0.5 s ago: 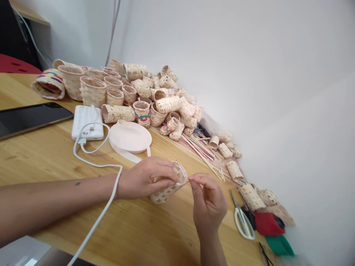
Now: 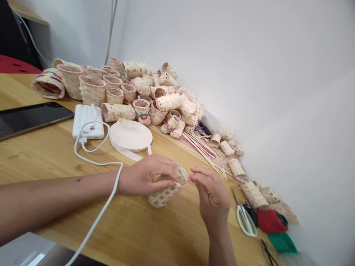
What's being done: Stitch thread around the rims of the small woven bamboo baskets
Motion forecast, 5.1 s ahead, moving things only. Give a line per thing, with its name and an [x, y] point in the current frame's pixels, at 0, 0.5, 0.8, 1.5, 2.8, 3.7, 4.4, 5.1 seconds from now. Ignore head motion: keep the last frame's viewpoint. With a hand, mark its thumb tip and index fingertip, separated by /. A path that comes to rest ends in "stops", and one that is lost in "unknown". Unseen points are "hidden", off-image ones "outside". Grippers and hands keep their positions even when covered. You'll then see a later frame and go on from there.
small cylindrical woven bamboo basket: [168, 187] [166, 188] [167, 188] [166, 188] [165, 183] [168, 193] stops
left hand: [178, 183]/[178, 187] [178, 184]/[174, 189] [177, 183]/[181, 186] [177, 184]/[177, 189] [176, 170]/[178, 175] [174, 171]/[174, 177] stops
right hand: [196, 178]/[188, 177] [197, 182]/[181, 180] [196, 182]/[181, 181] [194, 181]/[180, 182] [190, 174]/[185, 169] [183, 177]/[178, 177] [188, 176]/[186, 175] [185, 172]/[190, 172]

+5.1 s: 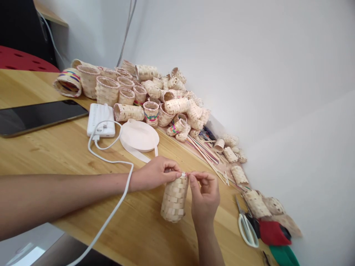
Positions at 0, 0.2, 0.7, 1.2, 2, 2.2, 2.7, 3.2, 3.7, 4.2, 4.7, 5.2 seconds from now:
small cylindrical woven bamboo basket: [174, 198] [174, 195] [174, 192] [173, 195] [171, 192] [171, 192] [174, 191] [170, 197] [175, 196] [199, 172] [187, 172] [181, 177]
left hand: [182, 175]/[180, 179] [181, 172]/[180, 177] [182, 173]/[183, 175] [183, 173]/[181, 178] [183, 169]/[178, 174] [183, 168]/[177, 172] [183, 163]/[180, 164] [181, 171]/[176, 174] [180, 166]/[174, 171] [179, 156]/[179, 163] [183, 169]/[176, 176] [181, 171]/[179, 176]
right hand: [192, 176]/[196, 176] [195, 175]/[200, 176] [194, 175]/[198, 174] [196, 175]/[195, 174] [191, 176]/[188, 176] [191, 176]/[189, 176] [194, 174]/[191, 175] [189, 177]/[186, 177] [192, 174]/[190, 175] [198, 187]/[188, 185] [192, 179]/[187, 179] [193, 178]/[192, 178]

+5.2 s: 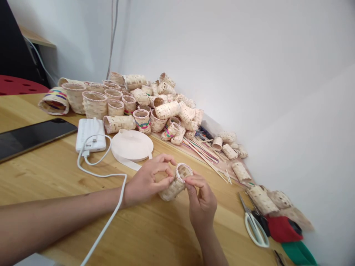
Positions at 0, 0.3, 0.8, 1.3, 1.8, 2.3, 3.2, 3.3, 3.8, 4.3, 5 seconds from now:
small cylindrical woven bamboo basket: [175, 183] [170, 190] [170, 200] [175, 200] [177, 209] [171, 213] [163, 217] [163, 219] [160, 214] [167, 177] [175, 158]
left hand: [173, 178]/[172, 183] [174, 178]/[173, 183] [174, 174]/[171, 178] [176, 176]/[173, 179] [176, 182]/[177, 187] [179, 184]/[178, 187] [179, 195]/[178, 198] [179, 198]/[181, 196] [179, 189]/[178, 194] [171, 162]/[170, 162] [191, 174]/[194, 174]
right hand: [188, 183]/[186, 183] [188, 183]/[186, 183] [195, 176]/[192, 177] [187, 179]/[184, 172] [181, 185]/[178, 187] [185, 183]/[183, 184] [184, 188]/[182, 194] [183, 189]/[182, 198] [197, 179]/[191, 175] [196, 185]/[194, 185] [195, 182]/[193, 181]

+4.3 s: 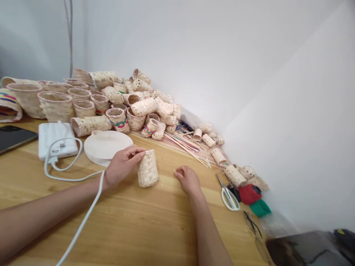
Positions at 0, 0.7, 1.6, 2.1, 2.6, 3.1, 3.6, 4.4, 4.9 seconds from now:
small cylindrical woven bamboo basket: [148, 169] [155, 152] [152, 148] stops
spool of red thread: [250, 194] [250, 194] [246, 190] [230, 180] [202, 159] [190, 167] [175, 171] [200, 169] [196, 170]
left hand: [147, 154]/[148, 154] [171, 163]/[174, 163] [170, 166]/[175, 166] [186, 176]/[190, 161] [196, 171]/[196, 178] [170, 173]/[168, 182] [167, 177]/[162, 179] [157, 154]/[158, 157] [161, 161]/[158, 167]
right hand: [178, 173]/[176, 173] [177, 170]/[176, 170] [247, 188]/[255, 188] [247, 178]/[244, 160] [213, 155]/[213, 144] [200, 161]/[194, 156] [177, 168]/[183, 156] [213, 161]/[200, 157] [210, 161]/[196, 161]

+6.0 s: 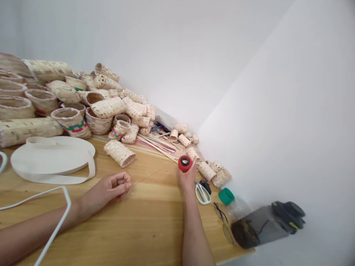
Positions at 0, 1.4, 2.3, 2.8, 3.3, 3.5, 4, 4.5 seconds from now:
spool of red thread: [185, 163] [226, 172] [199, 168] [204, 179] [225, 182] [214, 180] [214, 195] [207, 189]
right hand: [179, 167]/[194, 156] [224, 177]/[230, 160] [213, 173]/[206, 150] [215, 178]/[211, 168] [238, 180]/[231, 174] [231, 176]/[221, 168] [229, 184]/[218, 176] [219, 183]/[212, 176]

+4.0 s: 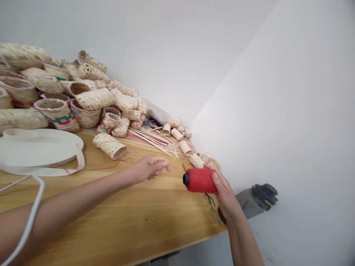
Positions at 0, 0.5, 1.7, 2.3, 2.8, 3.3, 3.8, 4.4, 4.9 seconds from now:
spool of red thread: [201, 180] [196, 177] [175, 204] [215, 178] [207, 173] [209, 177] stops
right hand: [214, 170]/[206, 164] [207, 170]/[201, 165] [180, 220]/[174, 195] [210, 181]/[219, 173] [205, 175]/[215, 169] [177, 216]/[172, 196] [193, 174]/[192, 177] [157, 202]/[157, 209] [164, 218]/[160, 219]

